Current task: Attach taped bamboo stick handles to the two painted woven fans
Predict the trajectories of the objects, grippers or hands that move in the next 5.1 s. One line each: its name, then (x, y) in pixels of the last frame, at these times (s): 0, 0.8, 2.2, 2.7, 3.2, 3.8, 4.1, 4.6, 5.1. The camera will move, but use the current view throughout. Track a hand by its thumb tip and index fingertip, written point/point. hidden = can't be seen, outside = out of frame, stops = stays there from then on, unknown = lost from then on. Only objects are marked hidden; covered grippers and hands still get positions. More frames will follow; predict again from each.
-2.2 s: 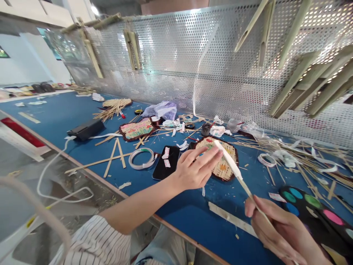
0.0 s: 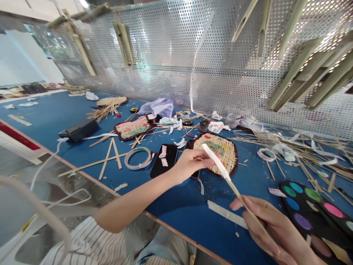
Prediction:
left hand: (217, 162)/(219, 157) (216, 162)/(222, 160) (214, 159)/(216, 165) (214, 160)/(213, 168) (210, 155)/(209, 158) (204, 146)/(204, 158) (200, 141)/(202, 153) (221, 172)/(221, 174) (216, 170)/(221, 173)
right hand: (242, 197)/(227, 207) (241, 194)/(230, 208) (240, 197)/(238, 223) (248, 204)/(259, 227) (244, 203)/(250, 231) (241, 201)/(248, 227) (240, 200)/(243, 229) (238, 200)/(235, 225) (240, 199)/(246, 224)

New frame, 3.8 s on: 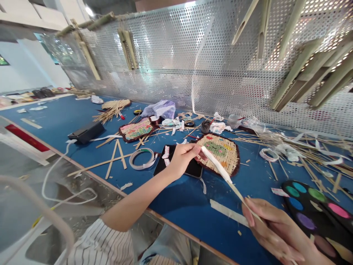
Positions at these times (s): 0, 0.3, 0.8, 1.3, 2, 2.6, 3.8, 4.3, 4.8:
bamboo stick with white taped end: (238, 194) (236, 195) (236, 194) (236, 193) (238, 191) (246, 183) (221, 204) (243, 207) (257, 190)
left hand: (206, 146)/(206, 158) (201, 141)/(204, 154) (222, 171)/(222, 173) (218, 169)/(223, 173) (224, 174)/(231, 182) (220, 172)/(223, 163) (240, 191)/(228, 168) (197, 128)/(200, 131) unknown
right hand: (243, 199)/(250, 224) (241, 199)/(245, 226) (239, 198)/(236, 222) (241, 197)/(248, 222) (243, 191)/(241, 214) (247, 193)/(236, 191) (224, 216)/(214, 215) (243, 198)/(227, 209) (251, 178)/(245, 176)

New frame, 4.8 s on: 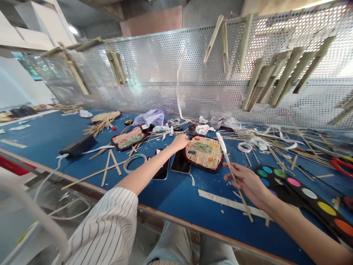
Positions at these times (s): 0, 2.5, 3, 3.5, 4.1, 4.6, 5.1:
bamboo stick with white taped end: (233, 175) hidden hidden (216, 220) (219, 190) (215, 181) (215, 184)
woven fan painted with a green frog: (204, 152) hidden hidden (199, 147) (213, 148) (212, 141) (214, 137)

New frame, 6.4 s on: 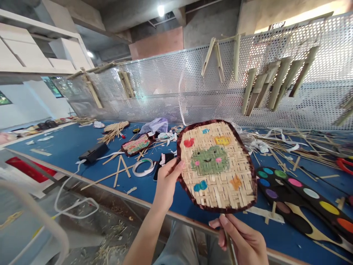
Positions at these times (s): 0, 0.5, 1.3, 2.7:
bamboo stick with white taped end: (223, 216) (222, 225) (228, 252) (248, 178)
woven fan painted with a green frog: (216, 166) (216, 171) (197, 188) (228, 141)
left hand: (185, 162)/(187, 161) (176, 166)/(180, 160) unknown
right hand: (221, 219)/(214, 225) (219, 225)/(213, 235) (225, 236)/(219, 248) (251, 186)/(247, 187)

